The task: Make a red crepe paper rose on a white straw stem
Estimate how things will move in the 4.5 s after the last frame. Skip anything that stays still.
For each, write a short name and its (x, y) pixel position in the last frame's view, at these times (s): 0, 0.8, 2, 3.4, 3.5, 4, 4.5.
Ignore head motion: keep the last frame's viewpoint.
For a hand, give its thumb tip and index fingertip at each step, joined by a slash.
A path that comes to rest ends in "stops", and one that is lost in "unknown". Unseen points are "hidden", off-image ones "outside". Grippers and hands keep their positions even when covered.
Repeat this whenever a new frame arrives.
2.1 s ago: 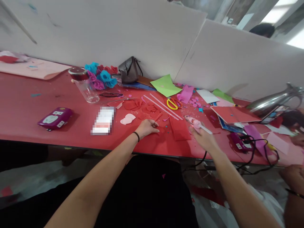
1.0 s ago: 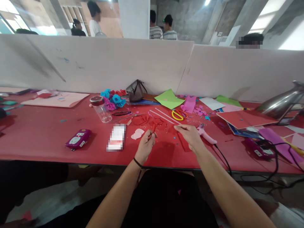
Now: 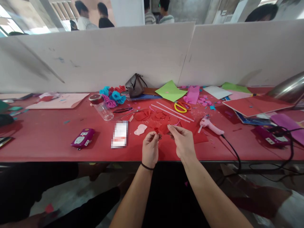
red crepe paper rose on stem: (157, 130) (160, 132) (164, 133) (174, 140) (173, 139) (169, 139) (172, 138)
left hand: (159, 134)/(156, 136) (160, 135)/(158, 136) (163, 137)/(160, 136) (172, 143)/(170, 142) (171, 143)/(169, 142) (168, 142)/(166, 142) (171, 143)/(168, 142)
right hand: (168, 125)/(166, 127) (165, 128)/(162, 128) (164, 138)/(167, 133) (170, 144)/(169, 141) (171, 145)/(169, 138) (184, 136)/(181, 127) (171, 145)/(170, 142)

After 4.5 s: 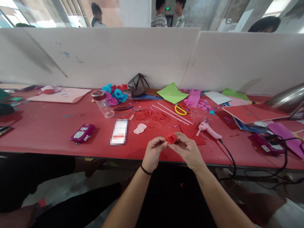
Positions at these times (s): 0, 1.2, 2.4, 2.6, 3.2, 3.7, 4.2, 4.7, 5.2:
red crepe paper rose on stem: (171, 139) (173, 135) (174, 136) (174, 135) (172, 135) (173, 136) (170, 136) (167, 140) (163, 136)
left hand: (170, 144)/(167, 142) (172, 141)/(170, 140) (172, 143)/(167, 143) (172, 143)/(169, 143) (171, 142)/(171, 140) (168, 140)/(170, 137) (172, 146)/(172, 143) (170, 147)/(170, 142) (163, 141)/(162, 141)
right hand: (169, 145)/(168, 142) (171, 141)/(171, 139) (173, 144)/(173, 142) (174, 143)/(174, 142) (173, 143)/(171, 143) (171, 144)/(170, 142) (171, 144)/(171, 145) (169, 145)/(169, 145) (205, 134)/(209, 127)

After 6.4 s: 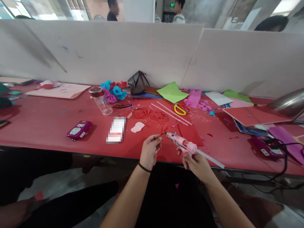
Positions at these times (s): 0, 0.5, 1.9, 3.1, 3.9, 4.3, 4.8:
pink hot glue gun: (183, 144) (181, 145) hidden (211, 137) stops
red crepe paper rose on stem: (164, 130) (166, 131) (159, 130) (179, 146) (170, 133) (175, 130) (174, 127)
left hand: (163, 139)/(161, 137) (165, 139)/(162, 138) (159, 138)/(157, 137) (173, 154)/(172, 150) (169, 144)/(166, 141) (153, 132)/(156, 131) (149, 125)/(150, 126)

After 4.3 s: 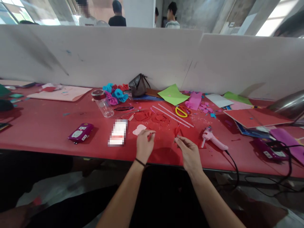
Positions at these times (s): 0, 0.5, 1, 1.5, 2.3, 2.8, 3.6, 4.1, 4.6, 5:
red crepe paper rose on stem: (177, 132) (176, 129) (179, 130) (179, 130) (168, 130) (171, 130) (170, 131) stops
red crepe paper petal: hidden hidden hidden (156, 116) (159, 133) (164, 135) (162, 132) stops
left hand: (155, 135)/(158, 133) (151, 128)/(152, 128) (146, 122)/(147, 122) (162, 123)/(162, 124) (159, 136)/(161, 128) (165, 139)/(163, 138) (162, 135)/(160, 137) (164, 135)/(163, 138) stops
right hand: (175, 139)/(175, 138) (174, 136)/(175, 135) (176, 137)/(177, 136) (178, 137)/(178, 136) (169, 137)/(169, 136) (170, 137)/(171, 135) (170, 138)/(169, 138) stops

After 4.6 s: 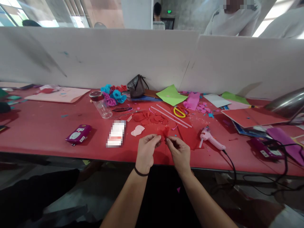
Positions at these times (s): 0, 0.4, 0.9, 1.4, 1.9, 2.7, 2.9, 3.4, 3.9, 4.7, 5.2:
red crepe paper rose on stem: (166, 132) (166, 132) (166, 133) (166, 134) (164, 136) (164, 138) (164, 139) (164, 139) (164, 138) (164, 136) (158, 135)
red crepe paper petal: (161, 132) (161, 132) (161, 134) (161, 136) (161, 139) (160, 142) (160, 142) (162, 144) (163, 140) hidden hidden
left hand: (163, 136)/(161, 139) (162, 136)/(161, 138) (159, 139)/(161, 139) (162, 142)/(164, 139) (161, 141)/(162, 141) (162, 145)/(161, 142) (162, 146)/(161, 142) (162, 146)/(162, 140) (165, 146)/(163, 137) (167, 145)/(164, 139) (161, 140)/(157, 139)
right hand: (167, 140)/(165, 139) (166, 140)/(164, 139) (166, 141)/(164, 138) (165, 143)/(163, 141) (164, 145)/(162, 142) (164, 147)/(162, 145) (164, 147)/(162, 145) (164, 147)/(161, 146) (165, 147)/(162, 145) (168, 145)/(166, 143) (166, 147)/(163, 143)

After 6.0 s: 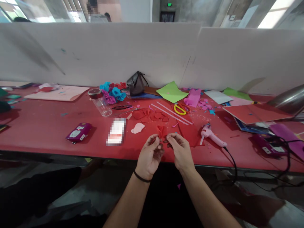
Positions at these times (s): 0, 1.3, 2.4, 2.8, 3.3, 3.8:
red crepe paper rose on stem: (161, 132) (153, 130) (161, 134) (162, 135) (160, 134) (145, 132)
left hand: (161, 138)/(156, 137) (155, 136)/(154, 137) (163, 141)/(160, 141) (163, 142)/(160, 142) (161, 142)/(159, 142) (147, 139)/(146, 139)
right hand: (167, 136)/(167, 138) (168, 135)/(170, 138) (163, 142)/(162, 139) (163, 142)/(163, 141) (167, 140)/(165, 137) (178, 145)/(177, 143)

